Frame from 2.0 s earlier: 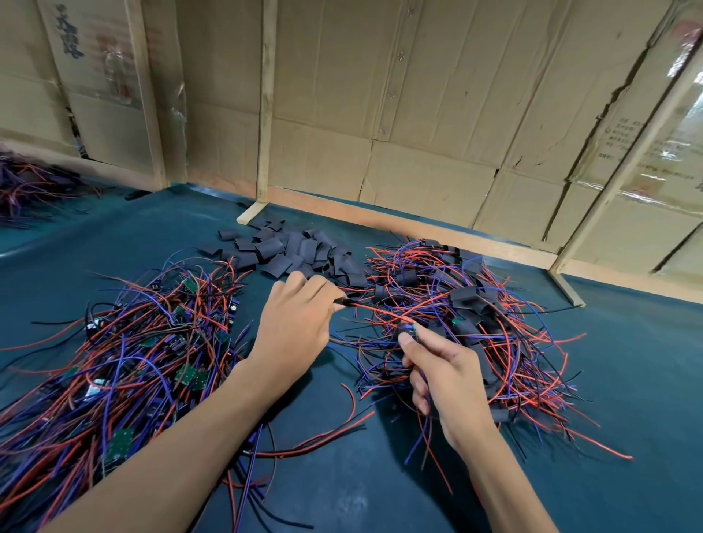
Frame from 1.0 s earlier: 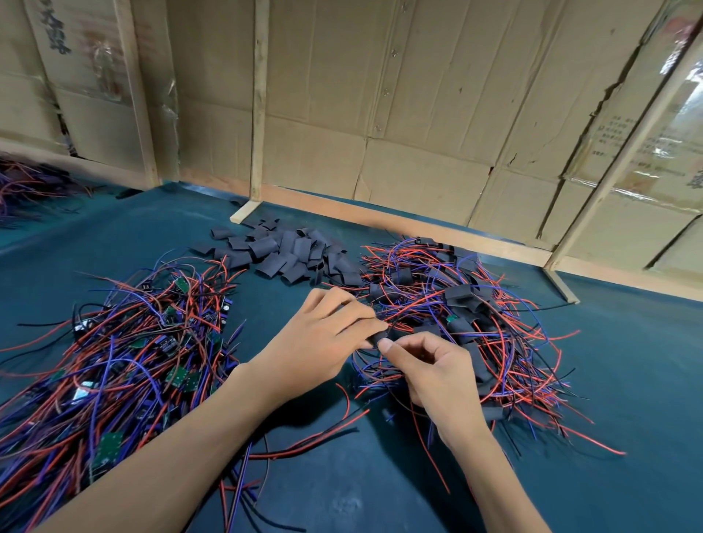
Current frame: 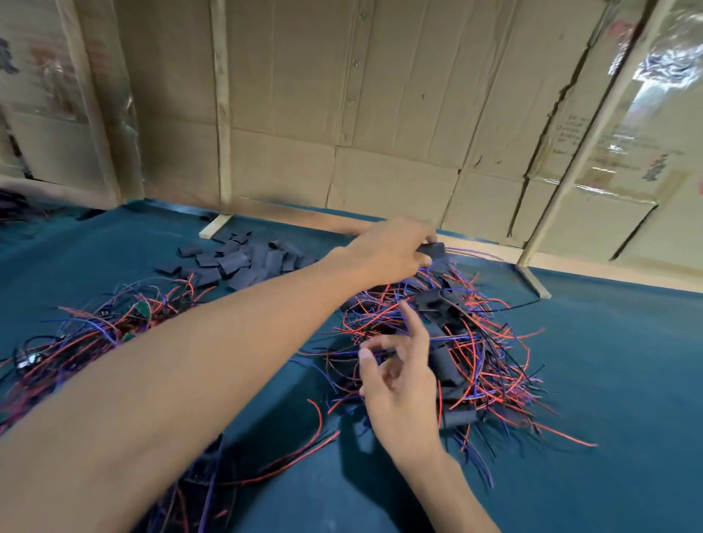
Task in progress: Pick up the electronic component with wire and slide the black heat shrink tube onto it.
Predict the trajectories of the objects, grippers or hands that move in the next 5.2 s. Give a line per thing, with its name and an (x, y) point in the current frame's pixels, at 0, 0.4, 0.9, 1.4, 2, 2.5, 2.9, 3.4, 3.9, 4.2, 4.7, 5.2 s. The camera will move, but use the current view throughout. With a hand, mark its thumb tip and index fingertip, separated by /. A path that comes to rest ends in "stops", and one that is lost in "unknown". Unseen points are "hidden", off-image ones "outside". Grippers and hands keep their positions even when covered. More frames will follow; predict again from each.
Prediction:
black heat shrink tube: hidden hidden (285, 290) (332, 351) (343, 370) (346, 364) (382, 336) (367, 341) (342, 370) (368, 353) (366, 350) (382, 341)
small circuit board with red, black and purple wires: hidden hidden hidden hidden hidden (251, 255) (310, 290) (317, 317) (303, 300) (330, 353) (329, 347) (328, 335)
left hand: (428, 257)/(431, 242) (388, 249)/(394, 232) (280, 306)/(276, 292) (350, 334)/(343, 348) (200, 325)/(182, 312) (262, 254)/(265, 235) (306, 287)/(318, 285) (330, 324)/(332, 303) (315, 294)/(339, 302) (355, 340)/(366, 346) (345, 327)/(360, 324) (343, 325)/(351, 316)
right hand: (365, 356)/(402, 303) (356, 364)/(366, 316) (339, 375)/(342, 327) (326, 371)/(339, 334) (339, 379)/(330, 364) (334, 375)/(334, 350) (370, 348)/(372, 323) (359, 353)/(355, 333) (338, 377)/(324, 371) (366, 352)/(343, 347) (366, 354)/(343, 344) (377, 344)/(365, 337)

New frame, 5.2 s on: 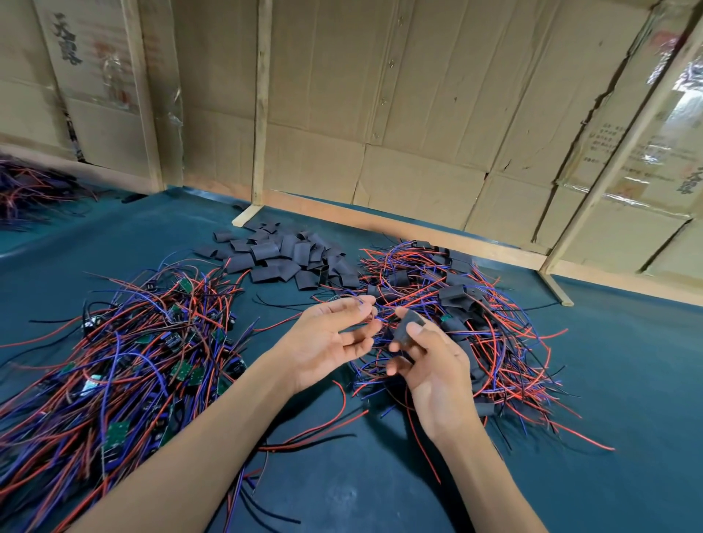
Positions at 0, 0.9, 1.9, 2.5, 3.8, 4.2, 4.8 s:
black heat shrink tube: (409, 329) (382, 325) (422, 330) (399, 326) (404, 328) (402, 325) (478, 218)
small circuit board with red, black and purple wires: (357, 320) (355, 318) (348, 314) (352, 299) (393, 324) (394, 324) (474, 217)
left hand: (372, 311)/(380, 303) (375, 313)/(375, 305) (343, 304)/(366, 323) (358, 292)/(356, 292) (386, 329)/(397, 323) (375, 328)/(397, 314) (359, 343)/(373, 316)
right hand: (404, 330)/(392, 324) (377, 342)/(391, 320) (417, 335)/(428, 335) (391, 336)/(402, 319) (396, 338)/(406, 313) (393, 331)/(400, 309) (459, 222)/(452, 219)

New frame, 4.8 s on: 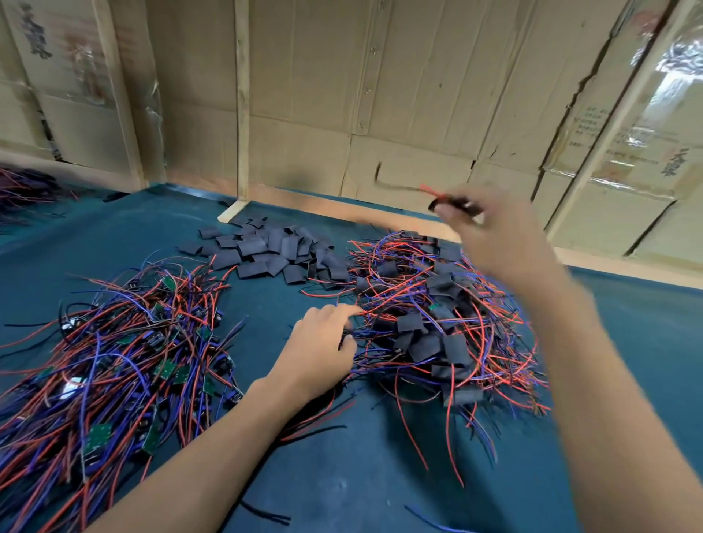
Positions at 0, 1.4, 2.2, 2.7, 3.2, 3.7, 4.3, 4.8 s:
black heat shrink tube: hidden (300, 257) (302, 299) (323, 290) (329, 304) (332, 301) (337, 311) (338, 317)
small circuit board with red, black and purple wires: hidden (230, 368) (313, 346) (421, 279) (459, 276) stops
left hand: (347, 335)/(361, 308) (301, 248)/(302, 233) (293, 302)/(310, 270) (317, 287)/(340, 262) (333, 304)/(356, 273) (339, 317)/(350, 262) (345, 324)/(355, 266) (344, 332)/(358, 272)
right hand: (442, 209)/(435, 207) (194, 399)/(217, 366) (313, 357)/(313, 353) (417, 292)/(416, 285) (448, 288)/(460, 280) (448, 290)/(460, 282) (442, 294)/(453, 283) (448, 290)/(459, 285)

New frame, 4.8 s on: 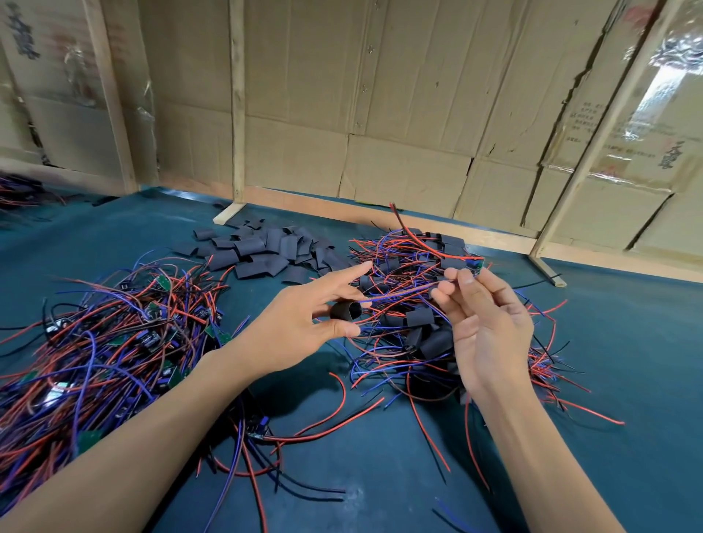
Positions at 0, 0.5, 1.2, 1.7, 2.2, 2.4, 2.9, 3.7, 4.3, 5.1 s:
small circuit board with red, black and purple wires: (472, 267) (466, 270) (367, 289) (368, 306) (367, 312) (367, 312) (356, 301) hidden hidden hidden
black heat shrink tube: hidden hidden hidden hidden hidden hidden hidden hidden (341, 264) (367, 289)
left hand: (352, 328)/(366, 263) (355, 323)/(366, 258) (355, 310)/(365, 263) (360, 321)/(372, 272) (359, 327)/(375, 278) (360, 326)/(375, 277) (356, 309)/(370, 261) (332, 278)/(336, 253) (345, 273)/(330, 272) (368, 301)/(368, 262)
right hand: (461, 279)/(473, 273) (455, 285)/(468, 276) (396, 295)/(380, 297) (379, 316)/(376, 306) (379, 315)/(376, 308) (378, 317)/(378, 317) (378, 310)/(375, 310) (347, 344)/(342, 349) (342, 349)/(337, 350) (372, 301)/(366, 298)

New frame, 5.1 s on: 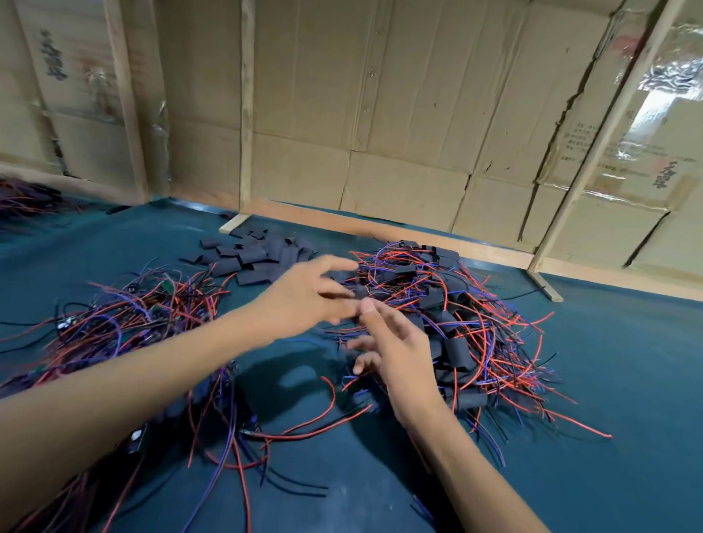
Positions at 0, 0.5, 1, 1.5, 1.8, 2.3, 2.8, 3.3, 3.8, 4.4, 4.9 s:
black heat shrink tube: (358, 297) (353, 319) (371, 338) (381, 348) (381, 344) (391, 341) (396, 340) (403, 333) (401, 333) (398, 334) (415, 328)
small circuit board with red, black and purple wires: hidden hidden hidden hidden hidden (205, 298) (333, 287) (327, 287) (298, 286) (296, 299) (293, 318)
left hand: (358, 307)/(360, 271) (353, 324)/(341, 303) (297, 330)/(308, 305) (243, 344)/(214, 328) (225, 336)/(220, 329) (215, 277)/(219, 284) (325, 295)/(346, 279) (341, 291)/(338, 284) (334, 282)/(347, 286) (357, 308)/(365, 307) (393, 346)/(395, 334)
right hand: (362, 307)/(358, 305) (352, 332)/(349, 326) (356, 341)/(357, 349) (360, 350)/(360, 344) (362, 342)/(358, 335) (376, 337)/(372, 333) (377, 319)/(376, 305) (406, 298)/(381, 297) (396, 302)/(380, 297) (396, 297)/(377, 297) (439, 296)/(416, 300)

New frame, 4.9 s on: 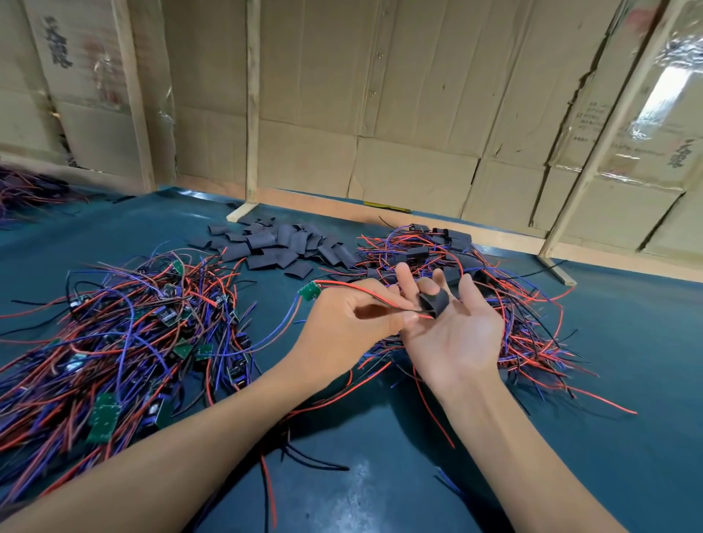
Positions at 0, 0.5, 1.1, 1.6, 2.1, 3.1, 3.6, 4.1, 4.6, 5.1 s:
black heat shrink tube: (434, 302) (436, 302) (427, 300) (406, 287) (392, 288) (421, 283) (403, 294) (408, 316) (413, 321) (418, 312)
small circuit board with red, black and purple wires: (310, 291) (302, 288) (297, 287) (286, 288) (291, 288) (324, 268) (324, 248) (337, 249) (359, 257) (387, 278)
left hand: (413, 319)/(415, 305) (402, 315)/(403, 308) (398, 303)/(397, 299) (385, 286)/(384, 282) (383, 280)/(385, 281) (324, 266)/(343, 278) (321, 254)/(345, 249) (333, 253)/(338, 256) (359, 264)/(355, 268) (390, 287)/(376, 293)
right hand: (457, 270)/(434, 273) (462, 269)/(436, 276) (453, 265)/(423, 273) (401, 273)/(384, 258) (394, 287)/(394, 274) (417, 279)/(425, 270) (387, 303)/(400, 280) (377, 317)/(385, 299) (382, 323)/(390, 293) (367, 324)/(405, 244)

